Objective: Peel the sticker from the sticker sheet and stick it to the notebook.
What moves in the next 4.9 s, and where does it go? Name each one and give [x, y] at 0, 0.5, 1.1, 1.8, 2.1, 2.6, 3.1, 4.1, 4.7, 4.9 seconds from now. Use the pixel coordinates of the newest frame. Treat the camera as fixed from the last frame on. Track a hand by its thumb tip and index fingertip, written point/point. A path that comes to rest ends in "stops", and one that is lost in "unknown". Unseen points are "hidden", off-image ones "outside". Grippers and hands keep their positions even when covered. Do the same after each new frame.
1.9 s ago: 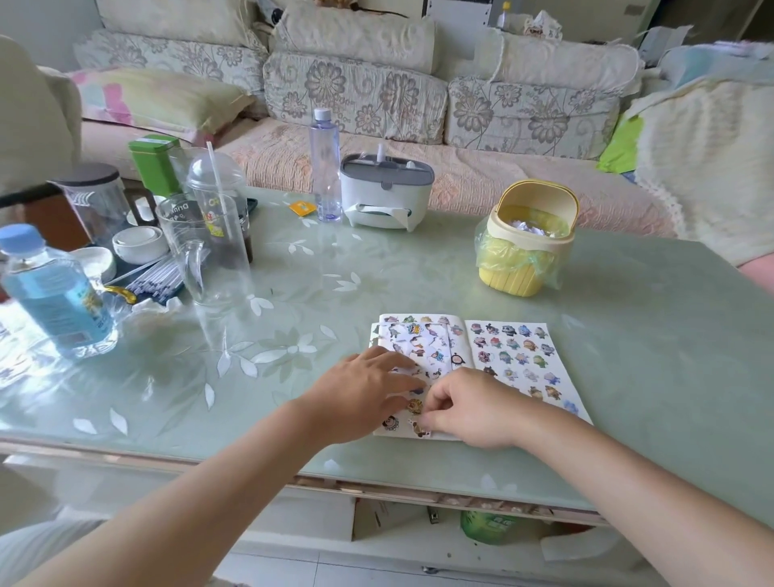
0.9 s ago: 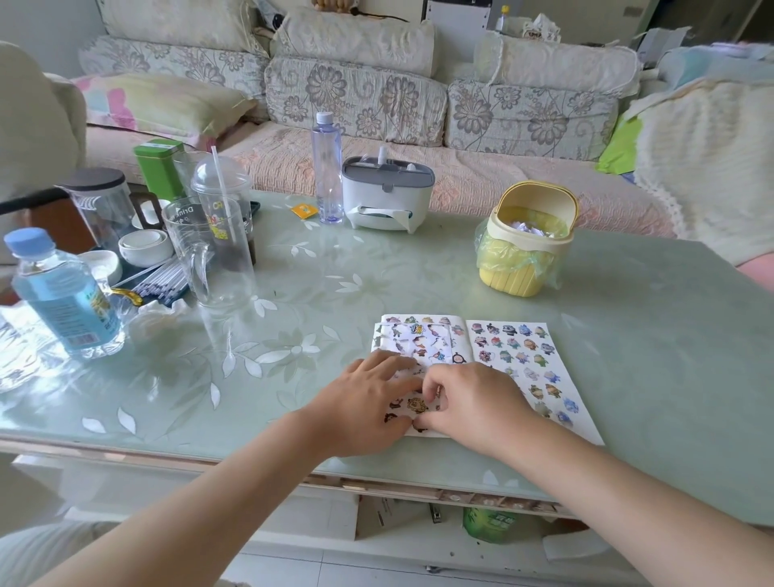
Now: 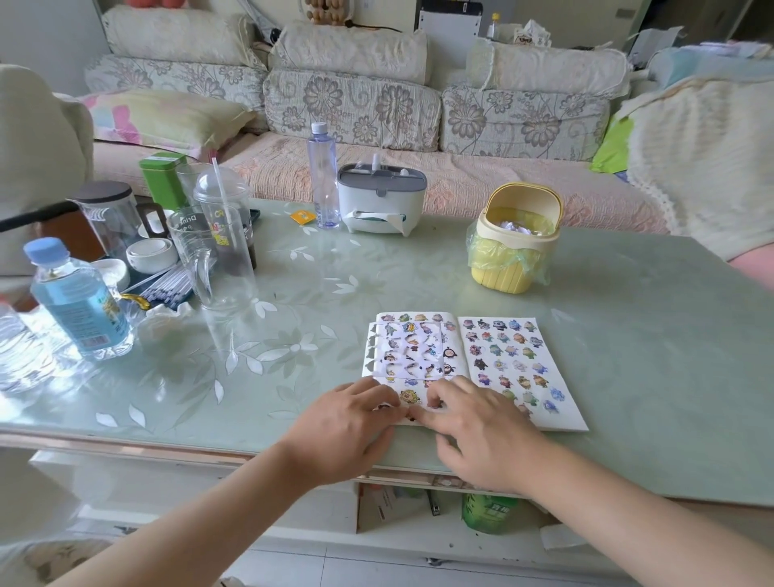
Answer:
white die-cut sticker sheet: [405, 350] [405, 350] [405, 350] [405, 350] [411, 349] [408, 342] [422, 332] [409, 328] stops
teal and yellow cartoon sticker: [409, 327] [409, 327] [409, 327] [409, 327] [409, 324] [408, 319] [412, 296] [411, 290] [405, 292] [406, 285]
left hand: [393, 422]/[408, 412] [386, 421]/[412, 412] [399, 439]/[408, 418] [402, 397]/[400, 410] [398, 333]/[408, 325] [401, 343]/[400, 315] [408, 305]/[410, 314] [414, 305]/[415, 307] [413, 298]/[412, 305] [409, 288]/[410, 298]
right hand: [440, 434]/[411, 417] [434, 440]/[408, 409] [426, 439]/[410, 407] [432, 386]/[419, 383] [432, 337]/[426, 321] [409, 326]/[412, 319] [420, 301]/[415, 271] [419, 287]/[421, 294] [422, 290]/[426, 299] [426, 283]/[429, 296]

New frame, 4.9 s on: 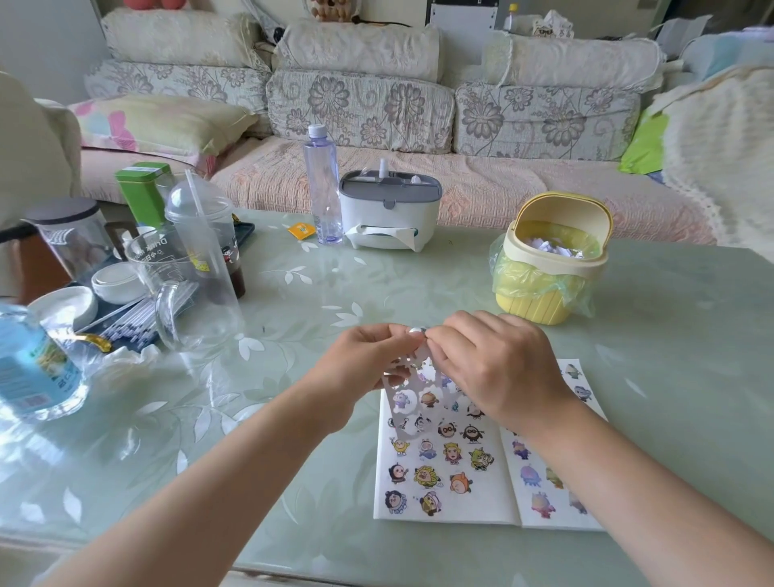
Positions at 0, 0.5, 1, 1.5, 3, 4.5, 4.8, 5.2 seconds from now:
white die-cut sticker sheet: [417, 393] [416, 376] [418, 385] [430, 405] stops
teal and yellow cartoon sticker: [420, 332] [428, 338] [437, 345] [444, 351] [439, 339] [438, 331] [440, 334] [446, 338]
left hand: [424, 335]/[425, 349] [431, 355]/[431, 346] [419, 367]/[424, 340] [401, 348]/[391, 313] [434, 336]/[431, 342] [434, 330]/[434, 341] [435, 333]/[435, 347] [439, 336]/[440, 346]
right hand: [446, 328]/[450, 346] [445, 321]/[454, 339] [451, 337]/[448, 352] [447, 353]/[441, 349] [443, 338]/[441, 352] [448, 326]/[440, 337] [447, 328]/[445, 342] [450, 335]/[442, 348]

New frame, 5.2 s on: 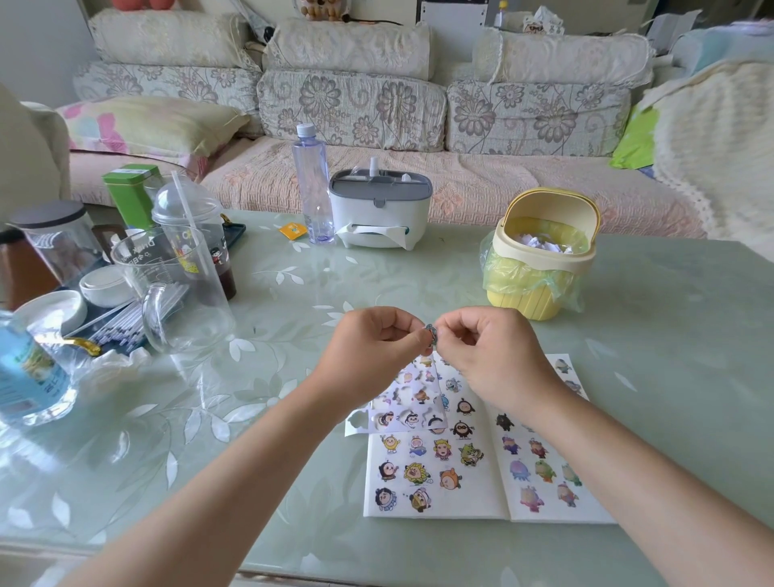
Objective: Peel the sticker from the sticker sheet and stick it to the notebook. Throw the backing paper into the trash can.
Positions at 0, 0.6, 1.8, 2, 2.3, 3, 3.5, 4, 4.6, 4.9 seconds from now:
teal and yellow cartoon sticker: [432, 335] [431, 322] [460, 306] [476, 300] [487, 295] [469, 296] [470, 328] [477, 373] [481, 485] [470, 484]
small white sticker backing paper: hidden hidden [466, 306] [486, 293] [536, 258] hidden hidden hidden hidden hidden
left hand: [426, 334]/[426, 344] [430, 326]/[431, 329] [466, 306]/[460, 319] [474, 295]/[473, 310] [485, 290]/[482, 304] [471, 299]/[475, 310] [461, 324]/[469, 345] [466, 386]/[475, 401] [463, 480]/[483, 451] [461, 479]/[481, 452]
right hand: [437, 332]/[429, 346] [439, 320]/[432, 328] [473, 307]/[466, 315] [489, 291]/[484, 301] [546, 258]/[538, 267] [486, 309]/[479, 286] [484, 332]/[480, 338] [489, 377]/[492, 394] [478, 480]/[499, 502] [477, 481]/[489, 491]

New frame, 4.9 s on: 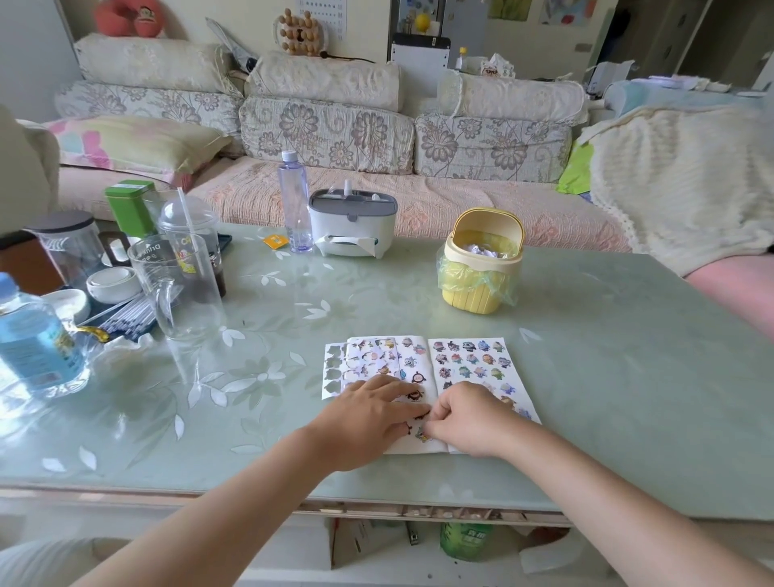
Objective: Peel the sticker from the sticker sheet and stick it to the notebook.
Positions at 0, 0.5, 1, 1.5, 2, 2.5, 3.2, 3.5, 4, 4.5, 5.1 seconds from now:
white die-cut sticker sheet: [362, 364] [362, 364] [362, 364] [362, 364] [362, 364] [356, 353] [326, 339] stops
left hand: [412, 420]/[430, 406] [414, 454]/[423, 440] [424, 463]/[423, 417] [417, 473]/[417, 432] [421, 468]/[431, 443] [374, 388]/[374, 360] [368, 366]/[367, 335] [367, 389]/[375, 348] [377, 401]/[377, 368] [373, 416]/[381, 369] [367, 412]/[374, 370]
right hand: [426, 424]/[435, 433] [432, 435]/[422, 438] [445, 461]/[428, 448] [445, 460]/[420, 428] [457, 474]/[436, 452] [429, 406]/[418, 388] [375, 379]/[379, 345] [377, 385]/[381, 348] [392, 415]/[392, 373] [398, 405]/[397, 362] [389, 412]/[392, 370]

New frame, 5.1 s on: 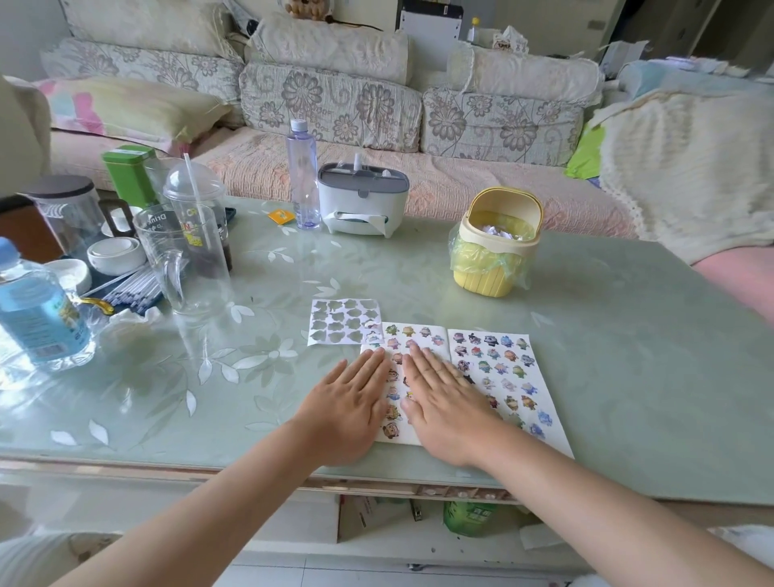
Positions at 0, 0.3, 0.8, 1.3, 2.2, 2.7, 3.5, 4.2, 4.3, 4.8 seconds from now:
white die-cut sticker sheet: [345, 322] [345, 322] [348, 317] [346, 315] [395, 299] [397, 308] [398, 298] [414, 295] [420, 296] [414, 284]
left hand: [386, 392]/[389, 350] [390, 396]/[391, 353] [341, 336]/[340, 299] [333, 317]/[339, 312] [381, 294]/[387, 303] [392, 280]/[398, 292] [388, 299]/[395, 302] [399, 289]/[401, 290] [406, 290]/[411, 287] [411, 278]/[415, 291]
right hand: [404, 393]/[407, 350] [422, 393]/[425, 352] [365, 336]/[357, 306] [368, 319]/[365, 289] [408, 285]/[412, 265] [416, 305]/[396, 295] [403, 302]/[396, 285] [418, 290]/[421, 285] [423, 293]/[428, 286] [424, 295]/[423, 250]

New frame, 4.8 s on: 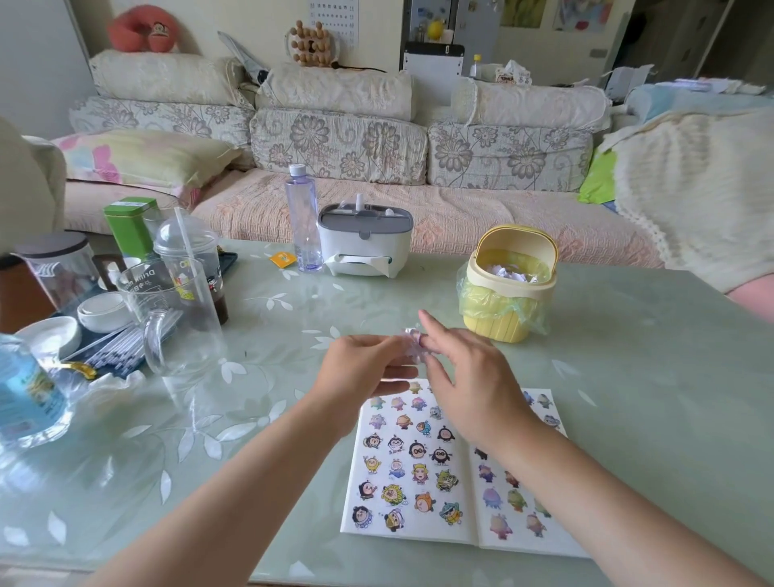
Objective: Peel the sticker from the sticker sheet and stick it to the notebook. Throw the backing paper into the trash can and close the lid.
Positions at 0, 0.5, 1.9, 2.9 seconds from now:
white die-cut sticker sheet: [414, 346] [430, 343] [503, 268] [511, 266]
left hand: [411, 337]/[416, 351] [420, 339]/[426, 349] [488, 275]/[480, 257] [498, 251]/[493, 209]
right hand: [426, 356]/[423, 305] [444, 336]/[448, 320] [517, 266]/[505, 263] [545, 250]/[544, 210]

